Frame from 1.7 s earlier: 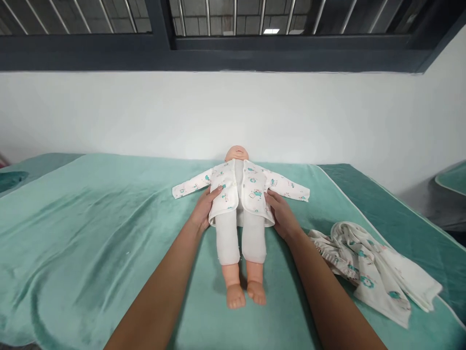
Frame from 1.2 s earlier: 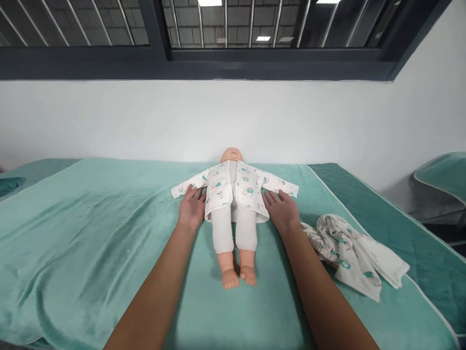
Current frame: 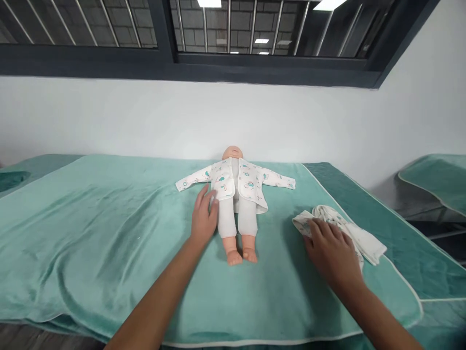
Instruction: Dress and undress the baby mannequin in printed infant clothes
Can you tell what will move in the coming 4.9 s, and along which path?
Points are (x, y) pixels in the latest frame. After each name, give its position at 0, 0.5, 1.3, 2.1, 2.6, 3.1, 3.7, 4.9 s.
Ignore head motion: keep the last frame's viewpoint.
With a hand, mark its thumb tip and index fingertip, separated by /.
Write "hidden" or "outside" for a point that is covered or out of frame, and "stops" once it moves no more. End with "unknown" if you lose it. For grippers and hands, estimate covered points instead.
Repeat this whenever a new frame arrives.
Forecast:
white printed baby pants: (344, 235) (302, 248) (222, 220) (236, 242) (229, 241) (222, 239) (233, 244) (243, 273)
left hand: (221, 202)/(221, 194) (270, 238)/(266, 205) (235, 187)/(231, 148) (265, 216)/(256, 208) (252, 220)/(255, 210) (229, 191)/(241, 194) (235, 192)/(248, 193) (251, 245)/(252, 252)
right hand: (308, 233)/(304, 222) (284, 202)/(288, 208) (257, 145)/(269, 164) (262, 130)/(259, 166) (247, 164)/(236, 175) unknown

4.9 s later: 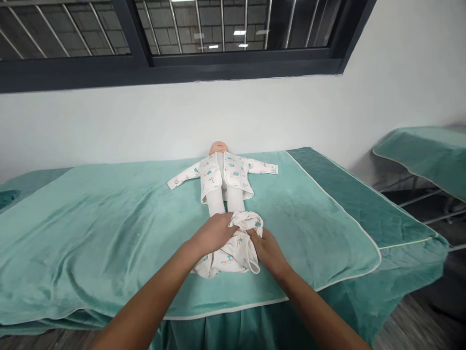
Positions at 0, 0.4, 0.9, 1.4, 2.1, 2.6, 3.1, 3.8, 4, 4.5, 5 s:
white printed baby pants: (233, 247) (230, 240) (231, 222) (234, 213) (228, 207) (228, 202) (225, 202) (230, 202) (232, 206) (237, 232) (232, 234)
left hand: (238, 223)/(239, 229) (241, 225)/(247, 217) (237, 203)/(242, 197) (244, 196)/(245, 190) (229, 186)/(228, 187) (225, 185)/(221, 188) (224, 179)/(221, 185) (225, 191)/(225, 194) (222, 191)/(223, 191) (225, 223)/(225, 220) (214, 232)/(212, 240)
right hand: (246, 224)/(241, 229) (252, 212)/(248, 213) (254, 191)/(250, 195) unknown

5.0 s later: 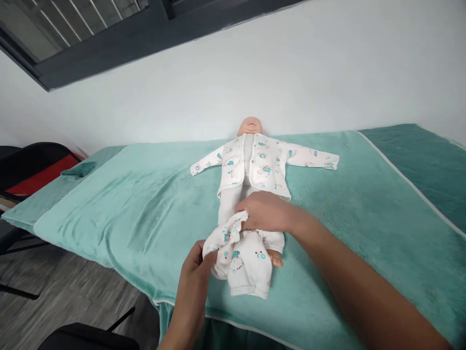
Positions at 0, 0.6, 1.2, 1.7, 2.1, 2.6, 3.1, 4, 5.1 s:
white printed baby pants: (245, 253) (248, 249) (233, 230) (237, 224) (233, 225) (238, 217) (239, 214) (244, 219) (244, 219)
left hand: (223, 245)/(220, 252) (224, 235)/(223, 246) (218, 184)/(213, 198) (214, 196)/(212, 207) (216, 206)/(217, 215) (213, 197)/(212, 207) (213, 190)/(212, 199) (225, 187)/(222, 184) (205, 164)/(207, 173)
right hand: (243, 225)/(248, 226) (242, 217)/(242, 219) (241, 222)/(246, 221) (241, 197)/(240, 201) (238, 226)/(231, 211) (243, 204)/(243, 209) (237, 198)/(230, 198) (258, 181)/(260, 182) (266, 170)/(272, 174)

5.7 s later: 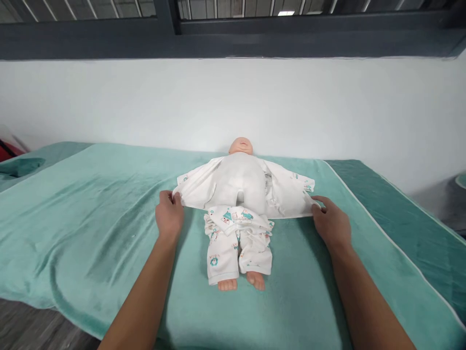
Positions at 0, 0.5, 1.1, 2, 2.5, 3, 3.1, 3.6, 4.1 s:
left hand: (178, 193)/(176, 196) (193, 184)/(190, 181) (207, 160)/(204, 165) (184, 185)/(181, 184) (217, 200)/(217, 204) (214, 206)/(205, 211) (214, 201)/(203, 209) (215, 218)/(218, 215) (212, 225)/(210, 225)
right hand: (316, 206)/(312, 198) (290, 196)/(286, 191) (266, 168)/(261, 162) unknown

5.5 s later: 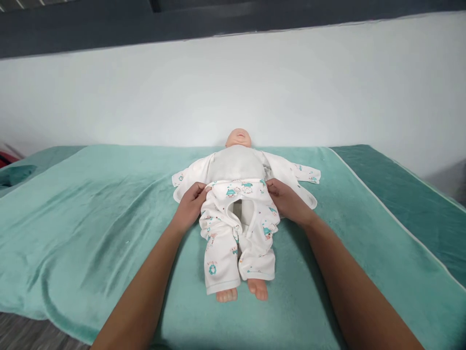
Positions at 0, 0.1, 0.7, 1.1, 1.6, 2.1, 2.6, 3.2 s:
left hand: (211, 187)/(209, 193) (207, 185)/(209, 195) (212, 187)/(212, 196) (210, 191)/(208, 195) (210, 186)/(209, 193) (217, 211)/(211, 195) (216, 207)/(210, 192) (219, 189)/(218, 183)
right hand: (260, 191)/(265, 192) (258, 199)/(265, 195) (260, 194)/(261, 186) (267, 187)/(267, 180) (266, 180)/(266, 179) (259, 189)/(261, 176) (255, 182)/(255, 178) (260, 188)/(253, 176)

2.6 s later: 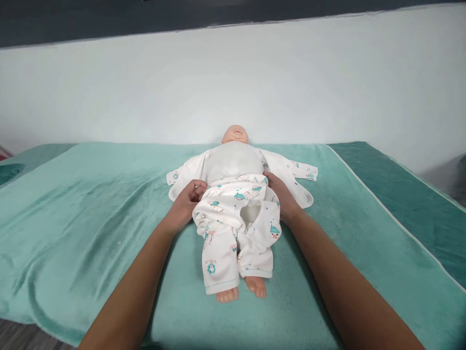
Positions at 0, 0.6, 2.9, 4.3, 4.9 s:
left hand: (213, 205)/(206, 190) (215, 187)/(215, 181) (212, 189)/(211, 178) stops

